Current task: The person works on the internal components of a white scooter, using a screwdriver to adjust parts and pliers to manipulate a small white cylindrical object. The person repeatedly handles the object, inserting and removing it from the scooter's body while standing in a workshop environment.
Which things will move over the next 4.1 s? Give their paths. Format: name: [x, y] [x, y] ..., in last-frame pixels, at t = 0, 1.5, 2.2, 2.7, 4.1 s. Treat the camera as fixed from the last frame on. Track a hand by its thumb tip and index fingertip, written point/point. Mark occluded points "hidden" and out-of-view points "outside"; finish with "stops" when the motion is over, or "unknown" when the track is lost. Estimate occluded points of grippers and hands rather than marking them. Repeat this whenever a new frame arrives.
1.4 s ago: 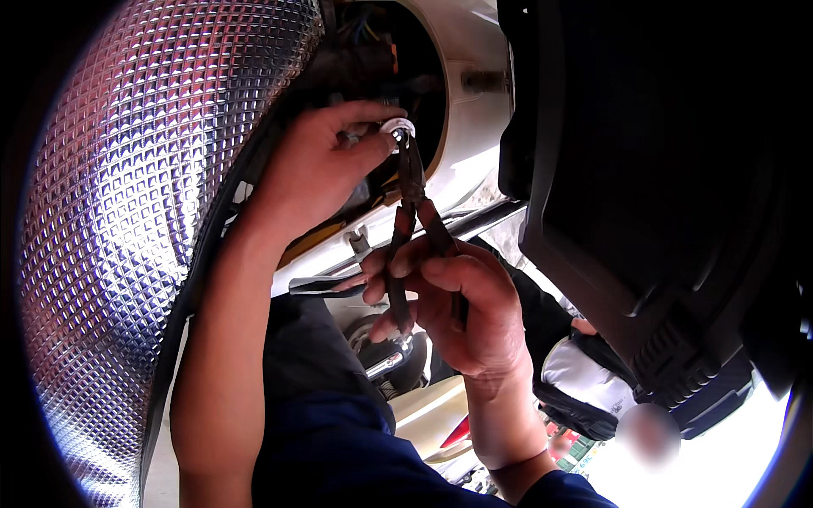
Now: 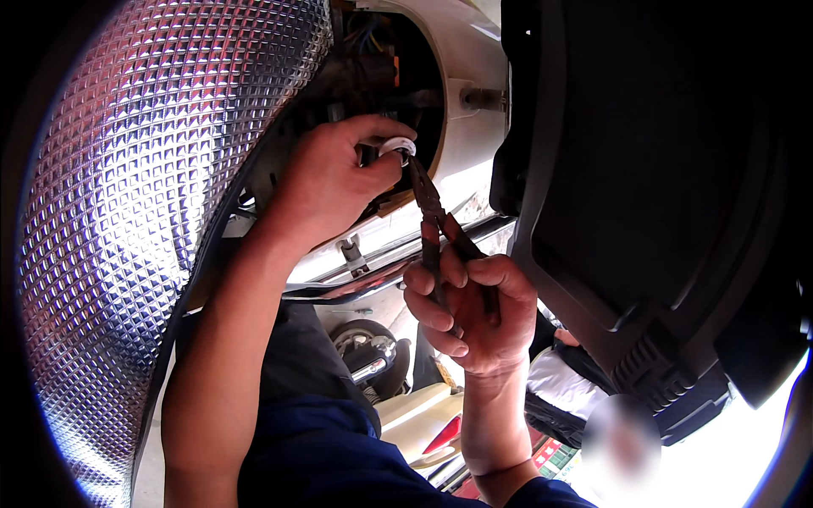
red and black pliers: [433, 216] [427, 209] [435, 216] [442, 220] [463, 114]
left hand: [390, 164]/[407, 141] [382, 169]/[404, 146] [382, 176]/[404, 150] [385, 179]/[404, 154] [404, 143]/[403, 136]
right hand: [482, 265]/[454, 270] [474, 260]/[457, 269] [493, 260]/[483, 271] [498, 261]/[483, 268] [434, 186]/[464, 160]

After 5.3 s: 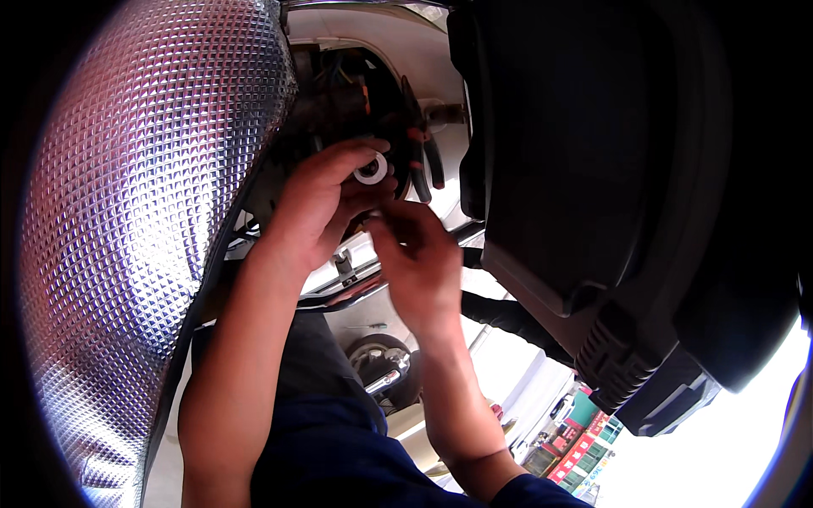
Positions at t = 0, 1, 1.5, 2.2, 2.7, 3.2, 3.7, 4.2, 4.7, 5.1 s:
white bulb socket: [370, 168] [386, 187] [383, 185] [389, 191] [382, 190] [385, 192] [386, 190] [381, 186] [382, 192] [388, 183]
small light bulb: [372, 216] [401, 199] [405, 200] [399, 197] [391, 195] [399, 201] [400, 200] [391, 196] [388, 196] hidden
left hand: [366, 151]/[386, 149] [379, 163]/[406, 171] [378, 161]/[401, 169] [390, 168]/[405, 177] [389, 149]/[401, 177] [391, 149]/[398, 176] [392, 153]/[398, 177] [381, 142]/[395, 182] [376, 157]/[397, 187] [381, 152]/[399, 181]
right hand: [373, 223]/[384, 205] [395, 213]/[412, 189] [402, 216]/[415, 194] [404, 216]/[409, 192] [394, 211]/[402, 189] [393, 210]/[407, 206] [387, 210]/[405, 206] [383, 209]/[402, 194] [390, 200]/[402, 202] [396, 193]/[406, 195]

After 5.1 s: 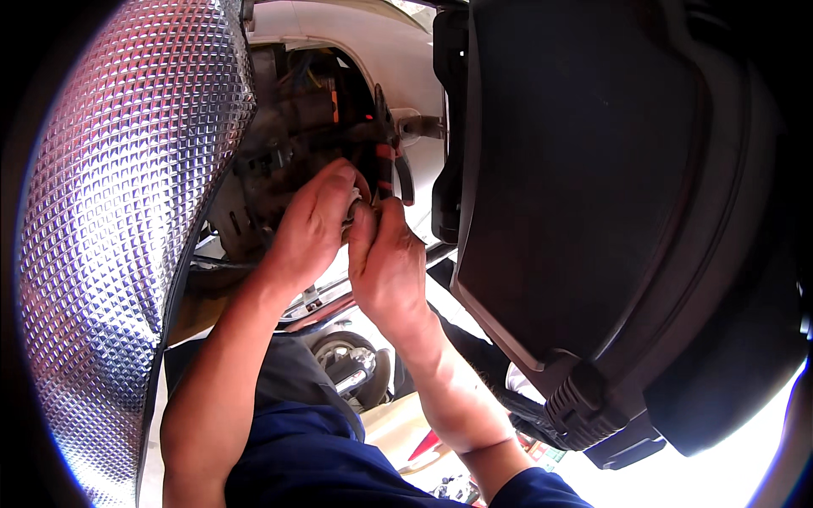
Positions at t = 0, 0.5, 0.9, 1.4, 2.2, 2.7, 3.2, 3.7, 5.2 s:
white bulb socket: [352, 203] [356, 200] [356, 199] [334, 209] [333, 214] [335, 214] [314, 212] [299, 182] [306, 201]
small light bulb: hidden hidden hidden [339, 218] [332, 228] [334, 231] [318, 226] hidden hidden
left hand: [345, 170]/[364, 200] [344, 173]/[365, 197] [346, 172]/[359, 193] [324, 167]/[348, 198] [329, 163]/[358, 181] [339, 179]/[355, 169] [303, 187]/[324, 172] [273, 280]/[280, 253] unknown
right hand: [361, 213]/[371, 214] [356, 213]/[368, 212] [364, 201]/[360, 219] [351, 230]/[343, 246] [325, 239]/[345, 220] [324, 235]/[344, 222] [353, 228]/[361, 190] [320, 195]/[313, 157] [290, 231]/[325, 186]

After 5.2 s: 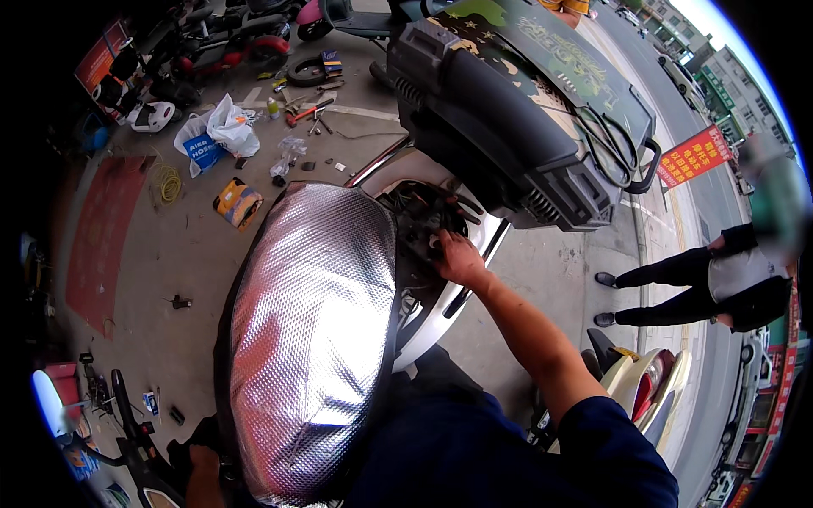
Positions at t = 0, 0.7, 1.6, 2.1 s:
left hand: [212, 451]/[211, 448] [157, 401]/[143, 393] [122, 379]/[121, 385] [115, 377]/[106, 371]

